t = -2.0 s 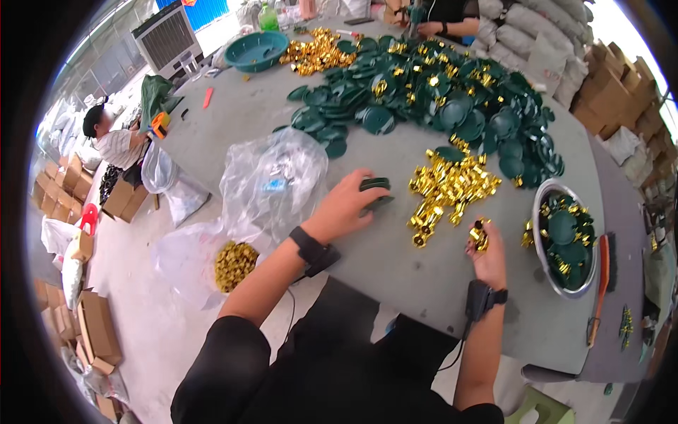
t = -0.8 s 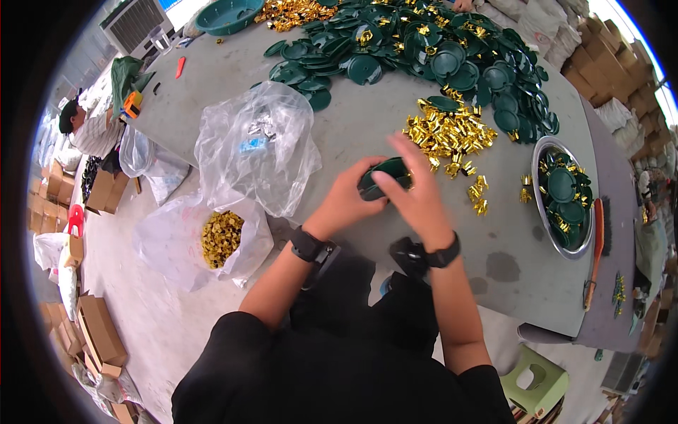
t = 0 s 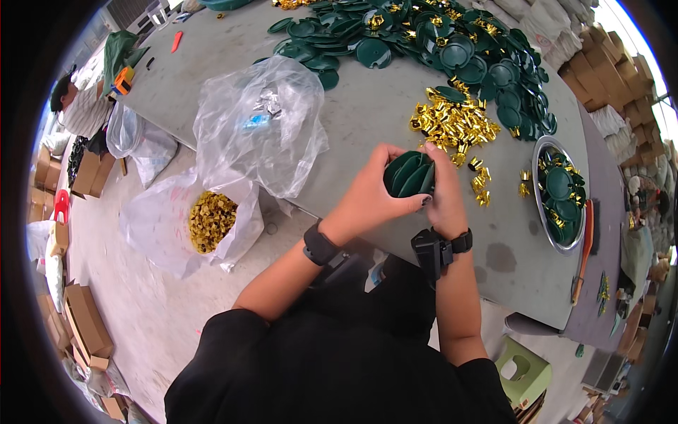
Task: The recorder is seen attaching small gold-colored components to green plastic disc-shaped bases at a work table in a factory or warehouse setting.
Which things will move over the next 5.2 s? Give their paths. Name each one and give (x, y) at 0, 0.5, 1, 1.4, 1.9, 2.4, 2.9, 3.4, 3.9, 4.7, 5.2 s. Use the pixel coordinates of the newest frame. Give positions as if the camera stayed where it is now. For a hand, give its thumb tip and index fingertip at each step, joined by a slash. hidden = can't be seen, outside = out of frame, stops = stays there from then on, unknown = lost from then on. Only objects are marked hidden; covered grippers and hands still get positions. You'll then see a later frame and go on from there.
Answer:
stack of green plastic discs: (409, 176) (415, 182) (423, 177) (419, 179) (428, 186) (434, 196) (400, 184) (364, 154) (400, 182) (429, 228) (410, 204)
small gold component: hidden hidden hidden hidden hidden hidden hidden (490, 200) (439, 207) (459, 241) (442, 217)
left hand: (421, 202)/(408, 150) (431, 205)/(426, 156) (440, 198)/(435, 153) (436, 201)/(415, 154) (445, 216)/(419, 143) (444, 233)/(451, 162) (409, 221)/(417, 156) (363, 159)/(369, 125) (411, 222)/(421, 146) (420, 267)/(467, 210) (415, 243)/(429, 178)
right hand: (434, 146)/(419, 155) (435, 161)/(424, 155) (449, 152)/(433, 149) (448, 151)/(428, 141) (463, 156)/(431, 135) (466, 170)/(434, 145) (467, 171)/(452, 144) (480, 207)/(487, 194) (440, 208)/(443, 187) (458, 237)/(440, 232) (436, 233)/(448, 205)

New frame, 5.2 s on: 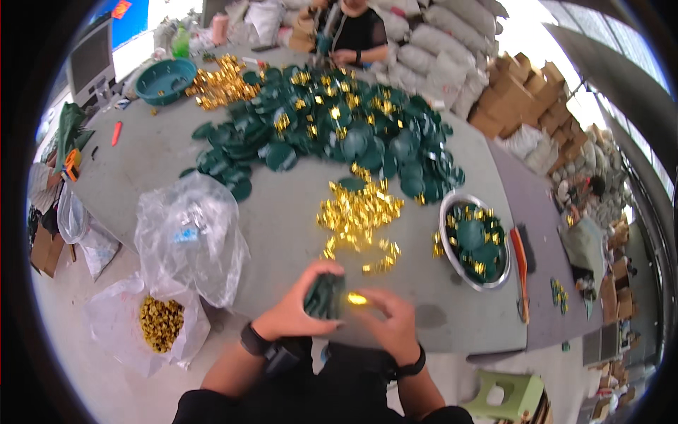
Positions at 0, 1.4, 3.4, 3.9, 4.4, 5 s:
stack of green plastic discs: (325, 297) (288, 269) (285, 268) stops
small bunch of green discs: hidden hidden hidden (322, 169) (315, 183) (315, 183)
small gold component: hidden hidden hidden hidden (337, 201) (326, 214)
left hand: (337, 326)/(337, 273) (279, 263)/(292, 241) (272, 259)/(289, 244) (274, 259)/(291, 244) (268, 253)/(286, 238) (275, 261)/(280, 233)
right hand: (355, 314)/(360, 289) (416, 239)/(423, 221) (325, 163)/(329, 145) (333, 181)/(334, 166) (337, 210)/(337, 197) (327, 224)/(325, 207)

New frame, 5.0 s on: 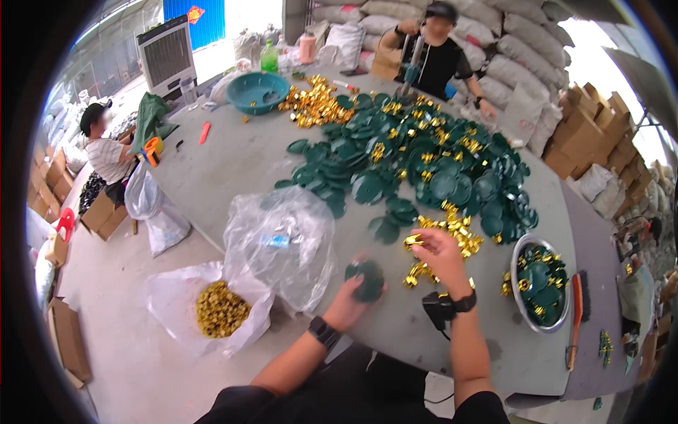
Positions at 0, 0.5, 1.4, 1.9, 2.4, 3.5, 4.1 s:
stack of green plastic discs: (364, 281) (380, 280) (398, 298) (403, 311) (397, 308) (399, 315) (420, 312)
small gold component: (413, 241) (413, 287) (421, 301) (423, 314) (415, 315) (416, 321) (446, 318)
left hand: (361, 277)/(367, 252) (394, 301)/(381, 236) (412, 324)/(410, 260) (412, 337)/(425, 291) (408, 334)/(415, 278) (411, 339)/(412, 282) (423, 306)/(428, 287)
right hand: (413, 250)/(413, 234) (411, 301)/(415, 276) (415, 310)/(417, 292) (419, 316)/(415, 303) (411, 328)/(419, 300) (414, 332)/(419, 310) (447, 325)/(451, 310)

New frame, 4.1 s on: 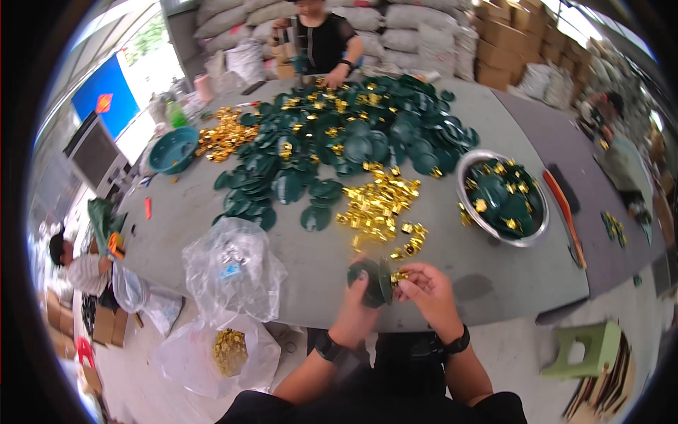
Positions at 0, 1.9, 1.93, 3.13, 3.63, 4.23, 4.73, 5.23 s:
stack of green plastic discs: (370, 282) (334, 275) (333, 280) (363, 295) (362, 299) (341, 282) (335, 281) (340, 275)
small gold component: hidden (353, 276) (348, 280) (378, 288) hidden hidden hidden hidden
small gold component: hidden hidden hidden hidden hidden (424, 233) (430, 227) (364, 276)
left hand: (365, 276)/(370, 255) (346, 284)/(336, 255) (345, 285)/(336, 257) (376, 312)/(361, 271) (377, 312)/(370, 273) (352, 287)/(344, 256) (327, 271)/(333, 251) (341, 279)/(338, 240)
right hand: (402, 285)/(402, 268) (352, 281)/(355, 270) (353, 285)/(355, 275) (377, 289)/(377, 294) (513, 201)/(517, 208) (423, 242)/(426, 227) (426, 231)/(430, 220) (366, 285)/(364, 264)

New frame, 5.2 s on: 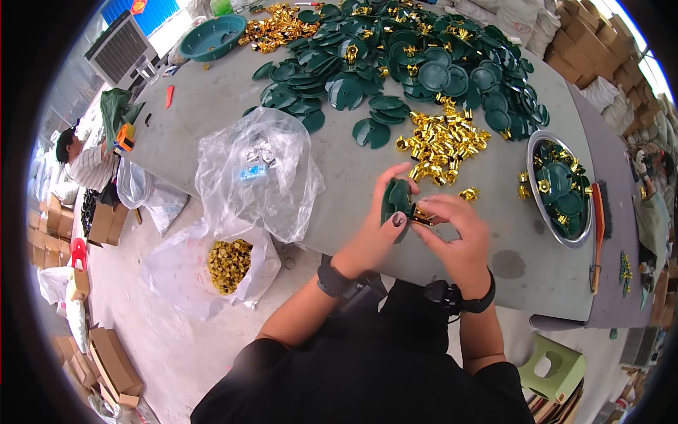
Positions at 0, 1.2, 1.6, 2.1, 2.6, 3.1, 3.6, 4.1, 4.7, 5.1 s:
stack of green plastic discs: (396, 207) (414, 222) (420, 241) (375, 195) (367, 190) (372, 185) (382, 194) (446, 155) (477, 196) (464, 195)
small gold component: (423, 215) (424, 236) (431, 241) (532, 201) hidden hidden hidden hidden hidden hidden
small gold component: hidden hidden hidden hidden (470, 194) (469, 191) (479, 186) (462, 192) (486, 212) (476, 210)
left hand: (403, 213)/(401, 164) (420, 246)/(419, 198) (427, 270)/(438, 211) (368, 175)/(385, 165) (353, 171)/(376, 164) (355, 165)/(383, 160) (375, 179)/(388, 167) (454, 162)/(459, 132) (489, 230)/(491, 153) (479, 234)/(481, 161)
right hand: (421, 227)/(428, 202) (416, 249)/(419, 228) (427, 247)/(412, 237) (528, 207)/(533, 200) (578, 177)/(586, 174) (468, 204)/(470, 183) (468, 194)/(473, 180) (451, 204)/(464, 177) (461, 228)/(479, 190) (455, 218)/(469, 187)

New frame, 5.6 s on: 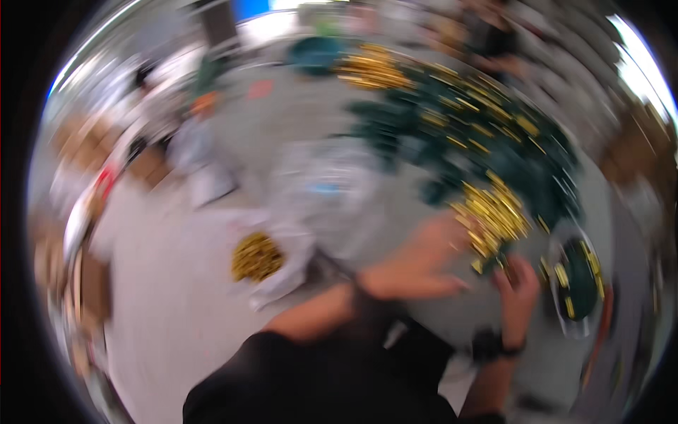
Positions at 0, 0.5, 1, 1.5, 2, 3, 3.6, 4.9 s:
green plastic disc: (434, 193) (434, 193) (434, 193) (434, 193) (446, 199) (471, 249) (490, 273) (461, 266)
small gold component: (506, 269) (603, 282) hidden hidden hidden hidden hidden hidden
small gold component: hidden hidden hidden (499, 264) (502, 275) (494, 276) (499, 288) (469, 278)
left hand: (466, 291)/(477, 231) (435, 256)/(443, 243) (414, 251)/(424, 238) (447, 230)/(452, 210) (450, 205)/(449, 187) (472, 258)/(475, 217) (465, 292)/(492, 263) (460, 274)/(464, 265)
right hand: (502, 274)/(510, 259) (593, 281)/(604, 279) (465, 275)/(482, 253) (490, 266)/(496, 258) (493, 265)/(497, 268) (470, 272)/(492, 264) (475, 282)/(501, 277) (487, 281)/(483, 271)

